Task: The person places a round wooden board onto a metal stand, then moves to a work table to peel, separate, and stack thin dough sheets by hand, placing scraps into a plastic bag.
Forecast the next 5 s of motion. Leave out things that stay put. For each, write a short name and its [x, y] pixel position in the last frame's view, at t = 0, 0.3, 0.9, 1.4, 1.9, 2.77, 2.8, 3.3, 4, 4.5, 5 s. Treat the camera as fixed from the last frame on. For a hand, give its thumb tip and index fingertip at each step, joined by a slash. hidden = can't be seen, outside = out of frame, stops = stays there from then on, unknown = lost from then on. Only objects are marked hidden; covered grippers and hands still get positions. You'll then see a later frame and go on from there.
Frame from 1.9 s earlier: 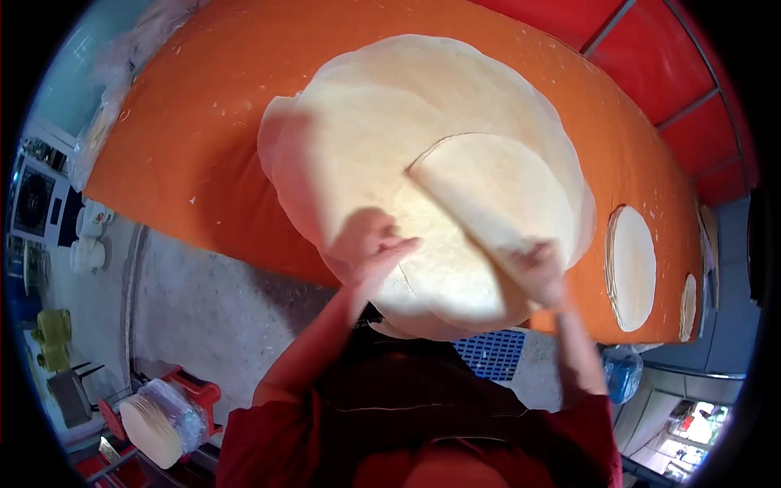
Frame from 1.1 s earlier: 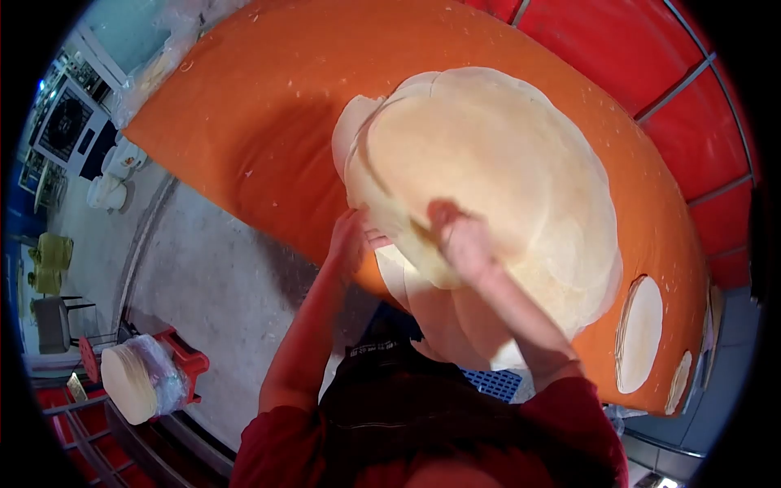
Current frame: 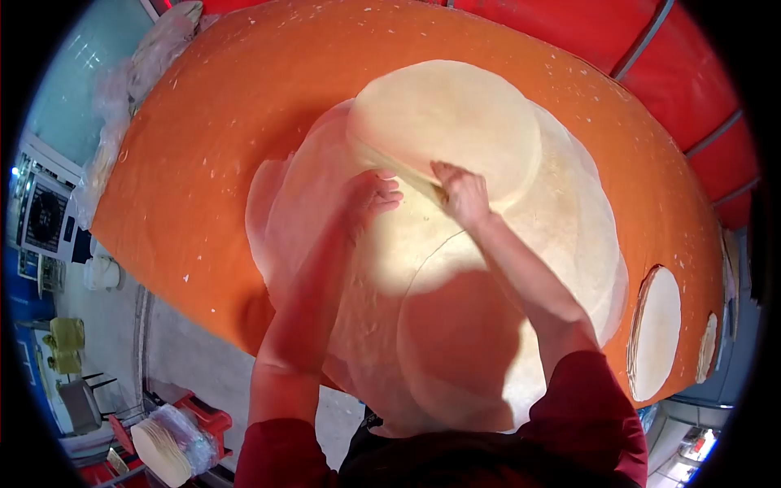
stack of round dough sheets: [444, 132] [454, 128] [584, 209] [575, 236] [589, 207] [496, 344] [496, 340] [592, 213] [351, 272] [294, 351] [443, 318]
left hand: [385, 193]/[390, 180] [409, 174]/[413, 154] [480, 260]/[478, 242] [513, 294]/[523, 272] [434, 294]/[425, 270] [415, 381]/[447, 368] [416, 382]/[443, 367] [286, 308]/[278, 317] [247, 309]/[292, 284] [254, 307]/[293, 269] [359, 309]/[336, 292]
right hand: [442, 182]/[438, 167] [448, 167]/[452, 149] [575, 261]/[569, 252] [544, 287]/[547, 282] [622, 262]/[623, 260] [469, 417]/[479, 399] [475, 413]/[482, 396] [643, 237]/[631, 196] [349, 337]/[343, 318] [328, 483]/[335, 451] [558, 294]/[547, 285]

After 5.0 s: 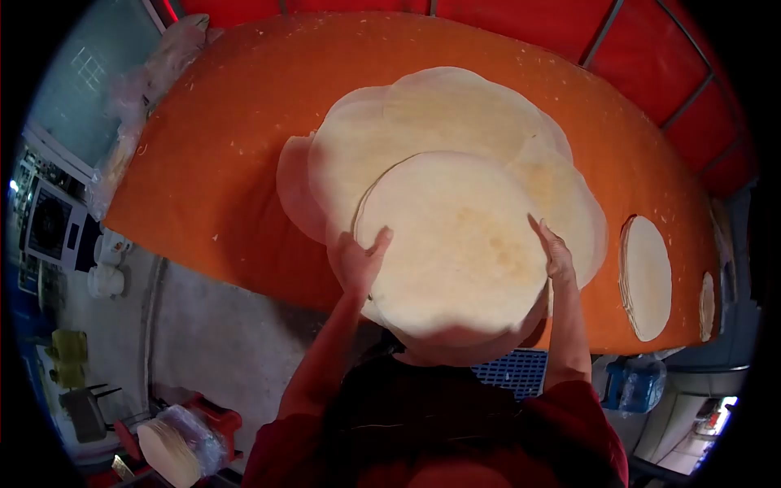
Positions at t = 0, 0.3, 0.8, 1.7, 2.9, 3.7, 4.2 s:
stack of round dough sheets: [449, 244] [440, 241] [420, 249] [408, 252] [429, 241] [427, 235] [422, 242]
left hand: [379, 237]/[358, 227] [374, 246]/[367, 232] [332, 232]/[342, 230] [337, 274]/[343, 260] [358, 274]/[350, 259] [358, 261]/[351, 253] [311, 270]/[305, 256]
right hand: [542, 220]/[533, 219] [523, 228]/[530, 230] [533, 235]/[523, 232] [389, 324]/[386, 301] [506, 199]/[509, 195] [523, 214]/[512, 213] [494, 232]/[506, 232]

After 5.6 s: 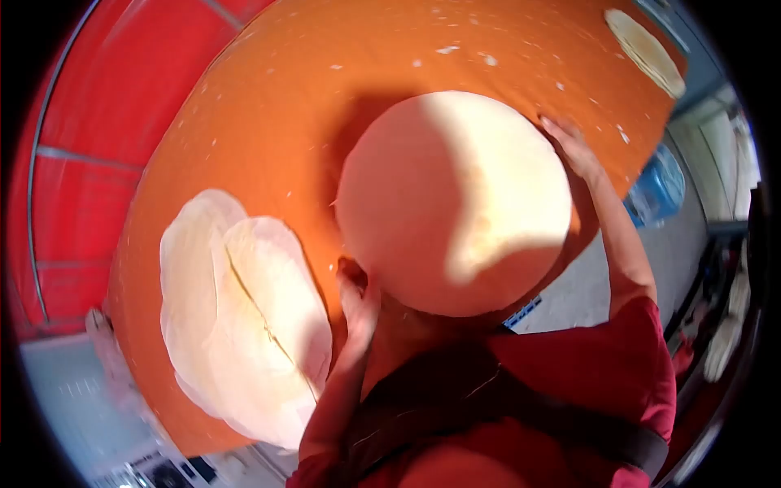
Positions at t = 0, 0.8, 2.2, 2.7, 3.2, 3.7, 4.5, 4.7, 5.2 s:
torn dough sheets: hidden [257, 335] [230, 321] [267, 309] [263, 308] [226, 263] [208, 262] [160, 360] [167, 379]
thin round dough sheets: hidden [265, 388] [265, 388] [265, 388] [265, 388] [265, 388] [282, 380] [278, 383] [267, 386]
left hand: [378, 268]/[363, 262] [271, 432]/[269, 433] [278, 356]/[253, 333] [250, 355]/[235, 355] [248, 373]/[242, 370] [222, 377]/[223, 364] [267, 450]/[269, 449] [272, 450]/[270, 448] [239, 444]/[234, 430]
right hand: [544, 119]/[537, 121] [324, 293]/[309, 286] [214, 335]/[213, 301] [304, 270]/[302, 255] [249, 317]/[232, 289] [241, 304]/[242, 299] [174, 242]/[178, 238] [181, 376]/[180, 372] [147, 385]/[147, 377]

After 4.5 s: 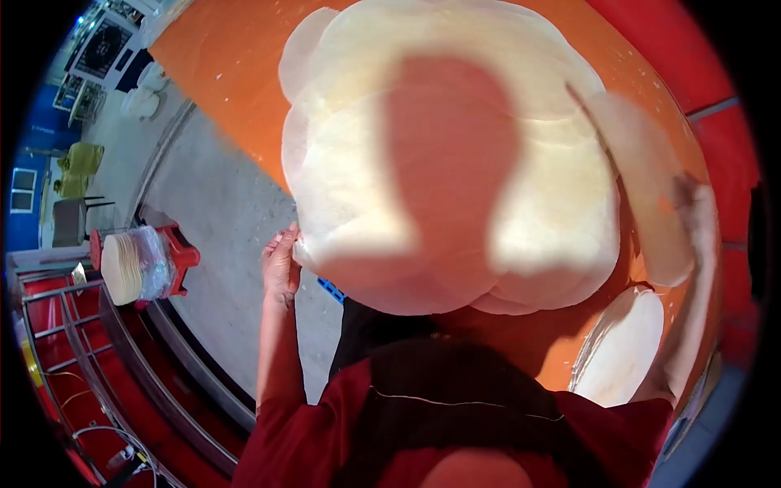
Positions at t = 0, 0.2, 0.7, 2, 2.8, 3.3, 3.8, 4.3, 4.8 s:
torn dough sheets: [641, 183] [592, 91] [481, 45] [330, 133] outside outside hidden [129, 2] outside
clear plastic bag of dough scraps: [174, 8] [174, 8] [174, 8] [174, 8] [174, 8] [174, 8] [174, 8] [172, 12] [193, 14]
ragged dough scrap: hidden hidden hidden hidden hidden hidden [137, 9] [137, 9] [158, 15]
thin round dough sheets: [409, 207] [402, 204] [397, 193] [201, 10] [280, 32] stops
left hand: [291, 226]/[295, 230] [300, 240]/[301, 233] [307, 188]/[319, 160] unknown
right hand: [688, 189]/[680, 177] [631, 192]/[616, 169] [623, 77]/[612, 67] [391, 281]/[378, 249] outside outside unknown

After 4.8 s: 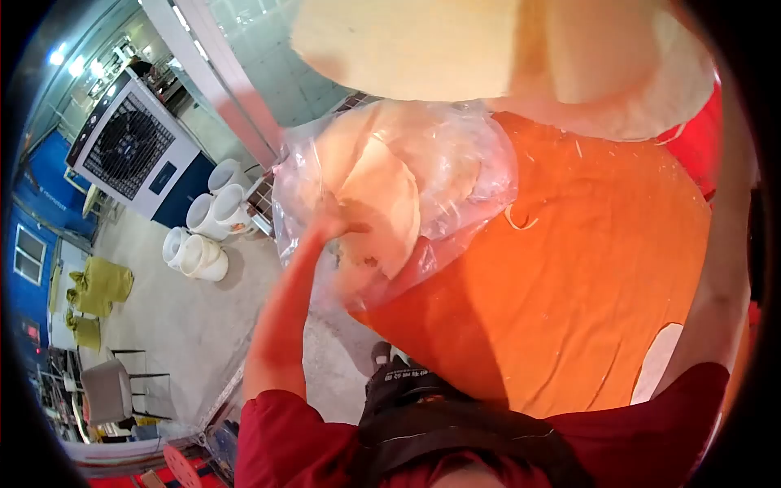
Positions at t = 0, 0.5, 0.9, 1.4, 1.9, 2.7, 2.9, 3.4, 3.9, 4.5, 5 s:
torn dough sheets: [512, 55] [372, 84] [349, 108] [400, 128] [433, 161] [362, 177] [359, 125] [354, 132] [431, 169] [604, 384] hidden
clear plastic bag of dough scraps: [390, 195] [367, 210] [380, 196] [370, 195] [337, 192] [311, 146] [360, 129] [361, 172] [416, 177] [471, 216] [471, 216]
ragged dough scrap: [381, 213] [402, 219] [387, 234] [455, 178] [601, 181] hidden hidden hidden hidden hidden hidden
thin round dough sheets: [659, 360] [659, 360] [659, 360] [659, 360] [659, 360] [659, 360] [659, 360] [659, 360] [659, 360] [659, 360] [670, 384]
left hand: [363, 222]/[333, 196] [370, 219]/[365, 216] [375, 238]/[388, 232] [391, 285]/[391, 238] [263, 128]/[281, 126] [264, 151]/[271, 123] [245, 166]/[251, 153] [255, 221]/[291, 170] [388, 283]/[415, 246] [625, 420]/[617, 415] [700, 409]/[689, 416]

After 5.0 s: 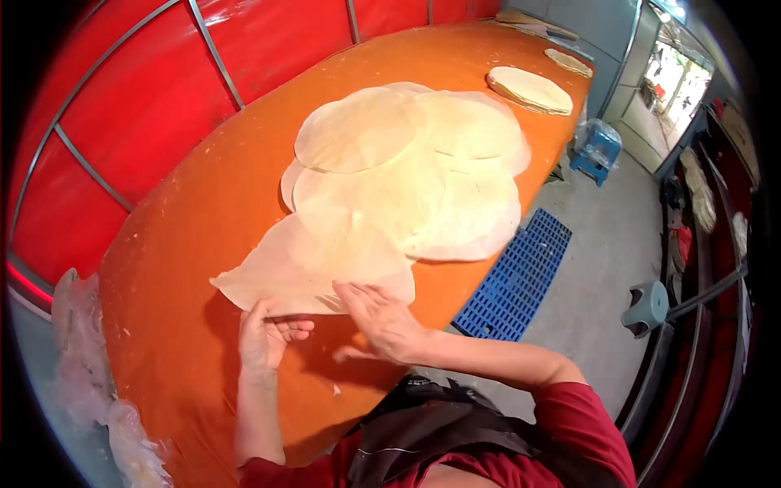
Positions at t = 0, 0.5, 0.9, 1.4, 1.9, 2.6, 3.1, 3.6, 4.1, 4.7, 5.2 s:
thin round dough sheets: [320, 262] [346, 43] [344, 132] [378, 191] [349, 187] [350, 65] [358, 129] [359, 135] [352, 131] [351, 183] [400, 49]
left hand: [259, 293]/[289, 297] [376, 162]/[381, 165] [360, 163]/[362, 166] [353, 165]/[345, 170] [338, 215]/[337, 224] [370, 158]/[375, 161] [377, 154]/[372, 159] [384, 149]/[377, 149] [353, 177]/[339, 180] [320, 194]/[332, 190] [457, 151]/[455, 153]
right hand: [346, 327]/[343, 289] outside [387, 134]/[381, 131] [373, 137]/[362, 134] [397, 175]/[381, 176] [360, 15]/[354, 16] [393, 135]/[379, 131] [393, 138]/[380, 135] [378, 113]/[370, 113] [398, 190]/[382, 178] [432, 11]/[426, 13]

